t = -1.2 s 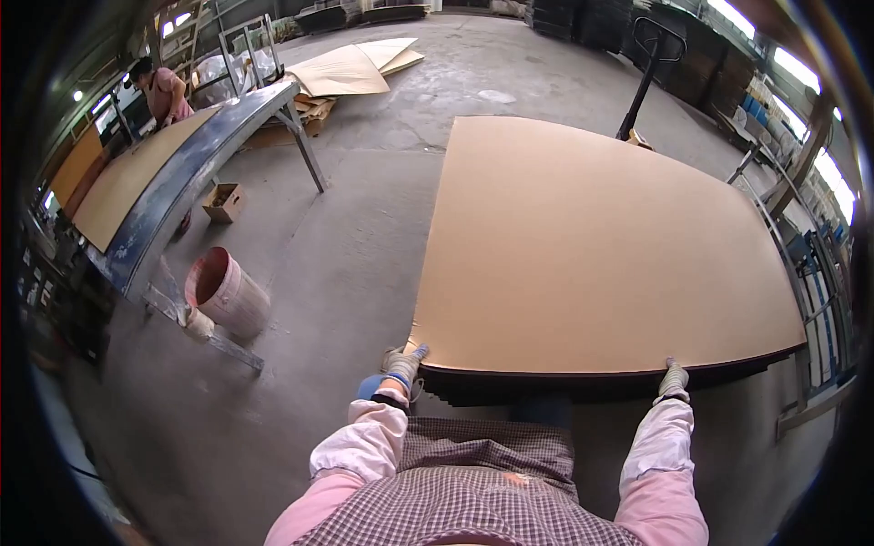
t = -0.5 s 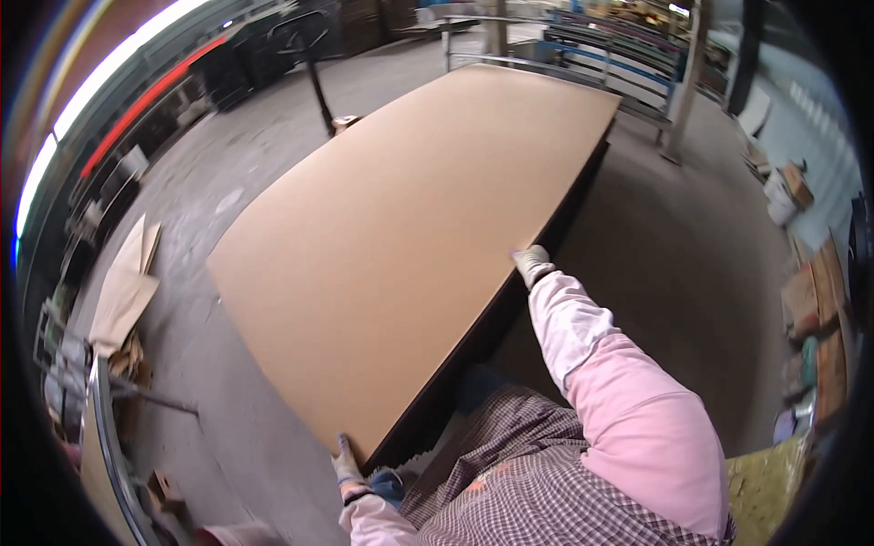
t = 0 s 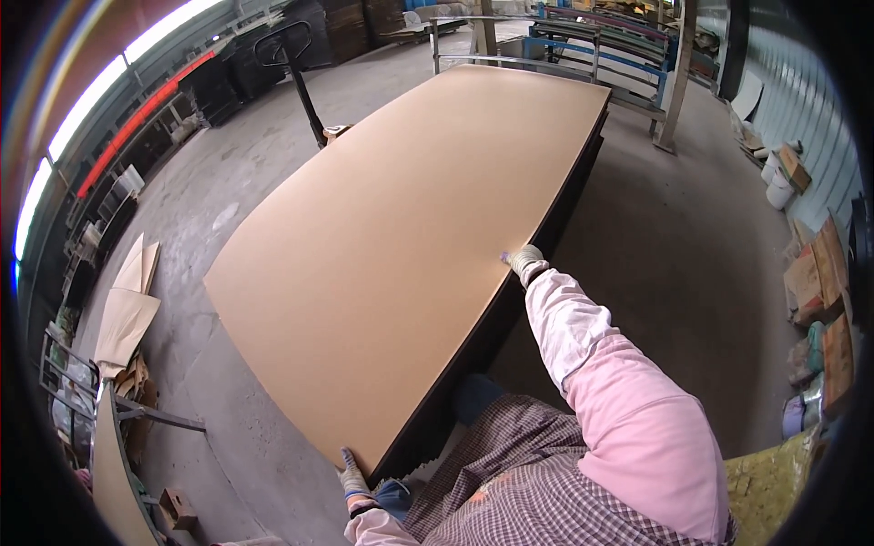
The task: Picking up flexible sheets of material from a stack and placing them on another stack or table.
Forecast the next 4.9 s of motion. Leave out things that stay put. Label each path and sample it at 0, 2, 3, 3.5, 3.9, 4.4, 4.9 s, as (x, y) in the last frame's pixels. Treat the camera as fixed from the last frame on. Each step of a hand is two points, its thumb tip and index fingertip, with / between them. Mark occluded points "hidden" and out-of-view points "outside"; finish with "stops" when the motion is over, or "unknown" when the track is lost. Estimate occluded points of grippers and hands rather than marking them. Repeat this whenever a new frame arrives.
large tan flexible sheet: (410, 232) (374, 444) hidden hidden hidden hidden hidden
large tan flexible sheet: (113, 480) (298, 347) (346, 280) (392, 246) (404, 223) (408, 219) (277, 382)
left hand: (345, 450)/(331, 458) (286, 487)/(287, 470) (358, 471)/(354, 480) (340, 451)/(325, 454) (336, 457)/(329, 459) (337, 455)/(335, 457) outside
right hand: (504, 255)/(525, 257) (495, 265)/(482, 246) (513, 236)/(529, 244) (507, 245)/(527, 247) (521, 224)/(553, 232) (519, 223)/(550, 227) (510, 252)/(512, 238)

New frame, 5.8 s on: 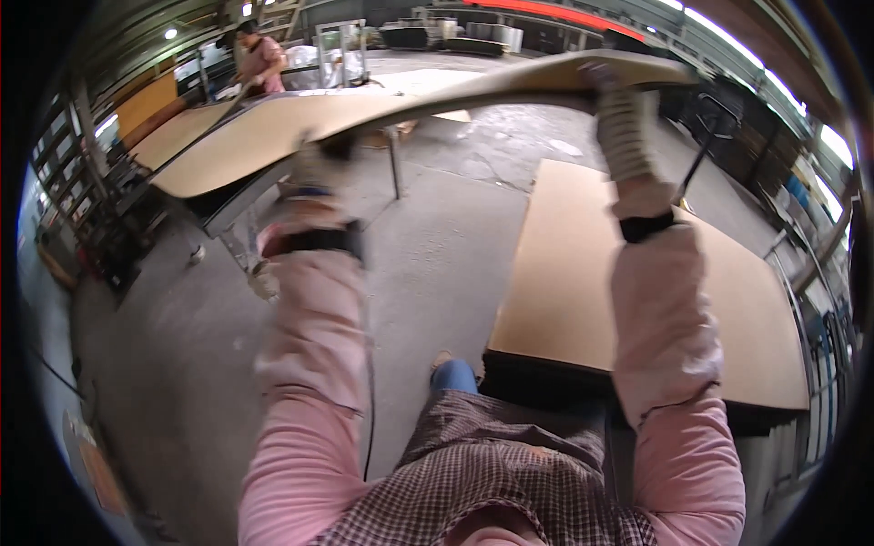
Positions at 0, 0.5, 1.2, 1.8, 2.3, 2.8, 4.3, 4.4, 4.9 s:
large tan flexible sheet: (369, 112) (607, 226) (642, 273) (672, 281) (703, 300) (642, 340) (642, 340) (642, 340) hidden
large tan flexible sheet: (175, 134) (175, 134) (175, 134) (175, 134) (175, 134) (175, 134) (586, 236) (613, 234) (644, 268)
left hand: (322, 148)/(334, 138) (370, 240)/(375, 238) (473, 339)/(467, 338) (465, 338)/(461, 335) (485, 330)/(468, 324) (462, 316)/(428, 294) (451, 277)/(452, 280) (445, 260)/(450, 259) (487, 333)/(479, 332)
right hand: (595, 80)/(588, 66) (829, 340)/(824, 330) (698, 383)/(695, 389) (686, 379)/(685, 383) (686, 381)/(686, 403) (689, 389)/(688, 393) (810, 324)/(806, 320) (734, 353)/(745, 322) (680, 373)/(679, 377)

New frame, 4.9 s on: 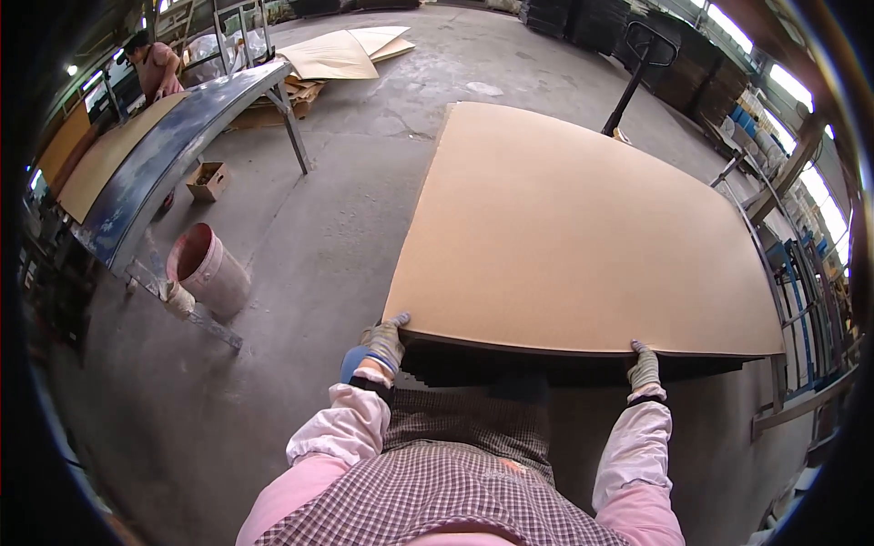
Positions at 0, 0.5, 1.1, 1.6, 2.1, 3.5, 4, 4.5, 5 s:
large tan flexible sheet: (580, 232) (565, 229) (641, 259) (654, 271) (567, 366) (567, 366) (567, 366) hidden hidden
large tan flexible sheet: (112, 154) (112, 154) (112, 154) (112, 154) (112, 154) (514, 210) (579, 230) (567, 229) (569, 234)
left hand: (405, 316)/(400, 314) (400, 324)/(395, 326) (400, 301)/(388, 294) (409, 303)/(391, 293) (241, 325)/(238, 321) (288, 260)/(294, 253) (365, 299)/(373, 302) (399, 311)/(387, 307) (404, 318)/(390, 316)
right hand: (633, 341)/(634, 343) (620, 335)/(623, 336) (618, 333)/(617, 343) (622, 341)/(619, 351) (637, 346)/(636, 353) (793, 324)/(790, 306) (657, 322)/(654, 320) (655, 344)/(655, 348) (663, 353)/(657, 369)

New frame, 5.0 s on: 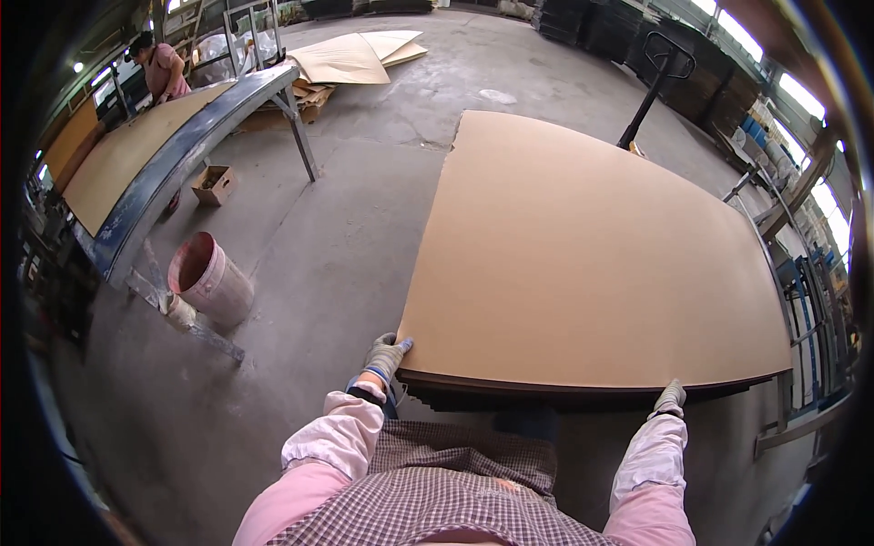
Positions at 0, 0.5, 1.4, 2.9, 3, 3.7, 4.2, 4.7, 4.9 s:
large tan flexible sheet: (587, 257) (621, 284) (569, 373) (569, 373) (569, 373) hidden hidden hidden hidden
large tan flexible sheet: (126, 153) (126, 153) (126, 153) (592, 239) (605, 248) (592, 258) (617, 284) (578, 253) (578, 253)
left hand: (409, 341)/(395, 338) (411, 324)/(397, 311) (328, 330)/(306, 332) (402, 310)/(405, 305) (440, 323)/(440, 317) (400, 356)/(390, 353) (420, 338)/(398, 322) (391, 343)/(352, 316) (330, 336)/(305, 333)
right hand: (676, 378)/(669, 395) (665, 376)/(667, 399) (683, 374)/(686, 374) (654, 370)/(666, 349) (635, 361)/(645, 342) (628, 373)/(632, 374) (634, 370)/(628, 378) (629, 372)/(631, 370) (630, 384)/(628, 389)

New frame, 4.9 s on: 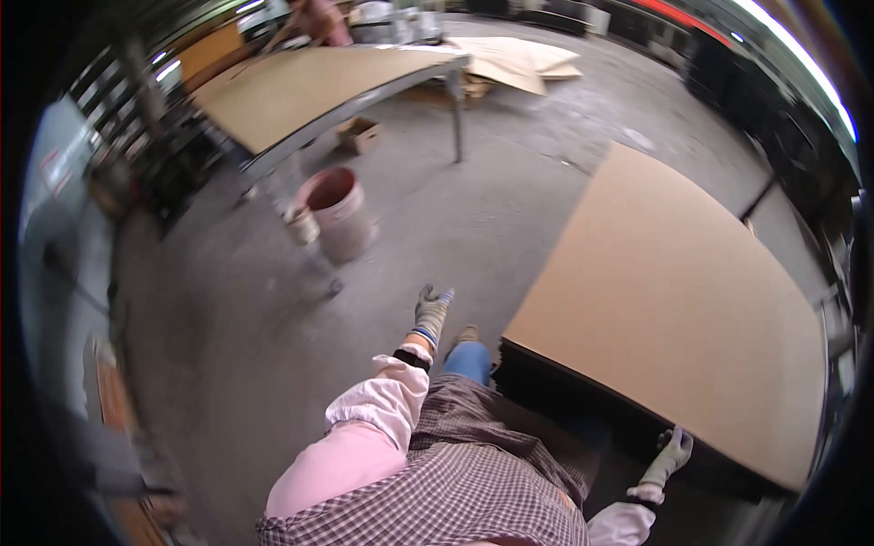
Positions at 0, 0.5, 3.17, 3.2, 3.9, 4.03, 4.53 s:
large tan flexible sheet: (307, 85) (307, 85) (685, 300) (687, 301) (711, 341) (712, 340) (683, 302)
left hand: (450, 294)/(425, 285) (318, 291)/(324, 294) (501, 318)/(499, 316) (501, 317)/(498, 317) (510, 308)/(491, 297) (510, 306)/(491, 298) (505, 309)/(480, 279)
right hand: (680, 425)/(676, 430) (656, 374)/(657, 374) (708, 439)/(705, 450) (707, 440)/(705, 450) (706, 427)/(695, 445) (705, 430)/(690, 446) (704, 431)/(702, 441)

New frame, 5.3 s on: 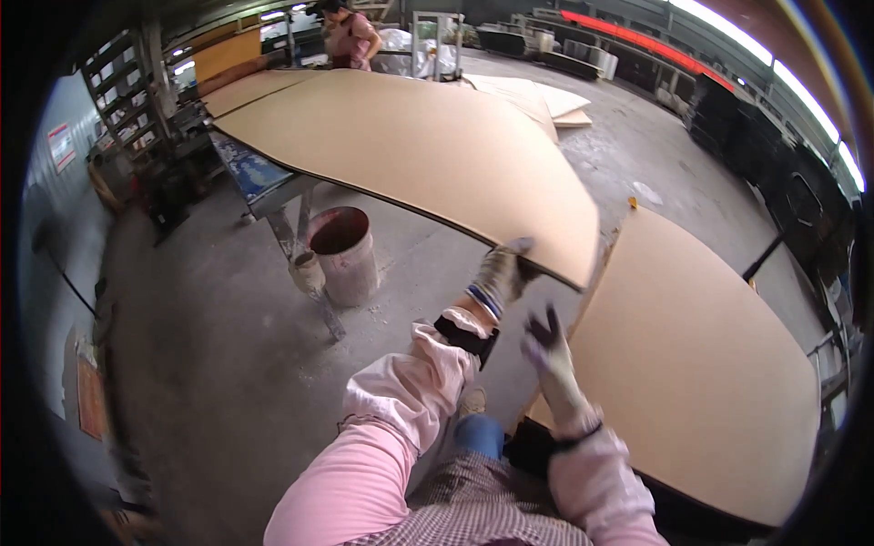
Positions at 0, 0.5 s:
large tan flexible sheet: (410, 150) (611, 239)
left hand: (523, 242)/(527, 243) (239, 207)/(250, 208)

